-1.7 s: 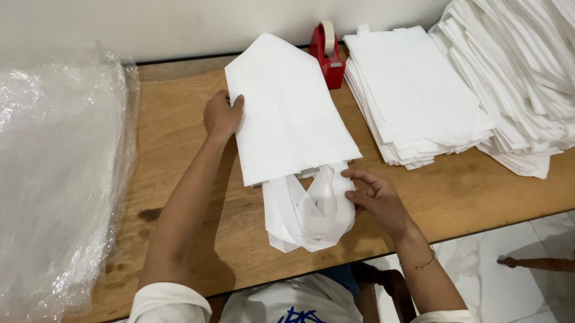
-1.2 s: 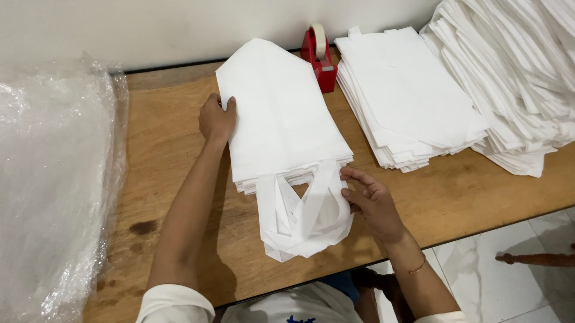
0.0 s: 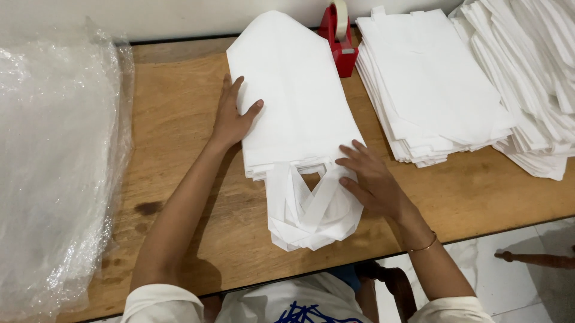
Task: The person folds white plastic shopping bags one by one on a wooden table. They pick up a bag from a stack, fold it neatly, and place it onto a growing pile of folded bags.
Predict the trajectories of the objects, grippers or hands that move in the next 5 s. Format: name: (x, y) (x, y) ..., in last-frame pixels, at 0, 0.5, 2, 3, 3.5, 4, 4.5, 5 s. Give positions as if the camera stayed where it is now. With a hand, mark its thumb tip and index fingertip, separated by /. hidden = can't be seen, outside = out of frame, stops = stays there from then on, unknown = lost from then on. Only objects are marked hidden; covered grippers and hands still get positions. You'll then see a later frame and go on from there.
white shopping bag: (293, 97) (291, 96) (289, 92) (291, 91) (298, 94) (313, 101) stops
white shopping bag: (429, 76) (429, 76) (429, 76) (429, 76) (429, 76) (429, 76) (440, 79) (460, 19)
left hand: (260, 101)/(240, 81) (235, 131)/(238, 116) (268, 151)/(245, 121) (270, 153)/(254, 125) (261, 154)/(252, 123) (374, 139)/(376, 95) (400, 140)/(420, 103) outside
right hand: (341, 174)/(337, 156) (379, 110)/(347, 102) (361, 122)/(354, 107) (339, 138)/(346, 112) (345, 138)/(351, 112) (410, 145)/(441, 117) (454, 150)/(454, 139) outside

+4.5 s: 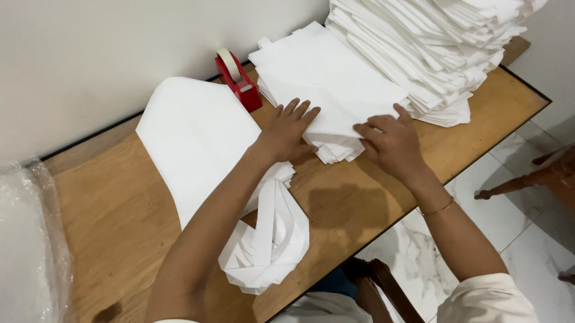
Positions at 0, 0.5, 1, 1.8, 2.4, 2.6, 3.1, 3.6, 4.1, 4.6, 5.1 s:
white shopping bag: (328, 83) (290, 46) (162, 89) (212, 145) (211, 145) (211, 145) (200, 147) stops
left hand: (314, 148)/(317, 110) (177, 21)/outside outside (152, 137)/(141, 135) (155, 135)/(135, 133) (158, 153)/(137, 149) (171, 193)/(165, 177) (179, 194)/(172, 179) (177, 196)/(169, 178) (240, 168)/(224, 140) (308, 143)/(310, 115)
right hand: (363, 138)/(357, 129) (465, 3)/outside (271, 189)/(256, 129) (291, 217)/(286, 203) (291, 208)/(286, 196) (287, 174)/(286, 159) (266, 159)/(255, 154) (266, 166)/(259, 154) (270, 166)/(261, 150) (320, 136)/(321, 115) (343, 133)/(354, 117)

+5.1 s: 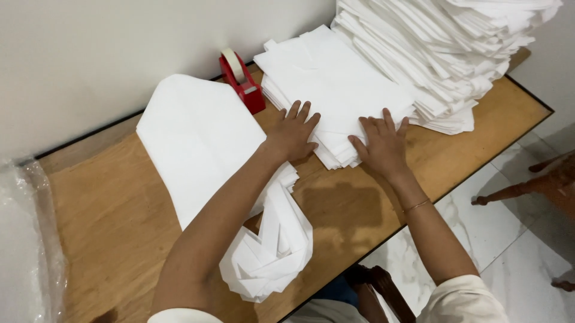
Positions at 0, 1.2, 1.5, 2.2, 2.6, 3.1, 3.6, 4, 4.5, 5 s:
white shopping bag: (332, 87) (284, 80) (201, 87) (208, 148) stops
left hand: (314, 146)/(317, 118) (122, 39)/(132, 65) unknown
right hand: (351, 137)/(361, 121) (459, 72)/(450, 37) (379, 146)/(307, 121) (288, 215)/(282, 194) (290, 221)/(286, 200) (272, 149)/(273, 135) (279, 141)/(262, 134) (295, 151)/(272, 136) stops

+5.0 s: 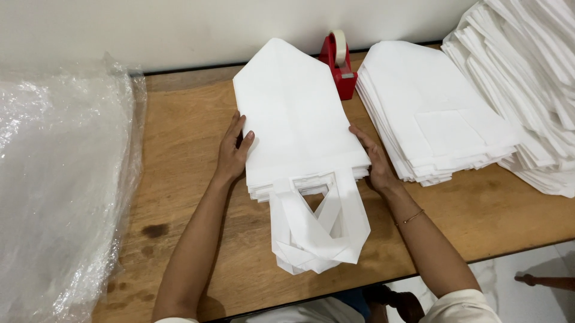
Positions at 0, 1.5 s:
left hand: (253, 132)/(243, 116) (399, 167)/(410, 139)
right hand: (379, 145)/(352, 127) (405, 175)/(412, 159)

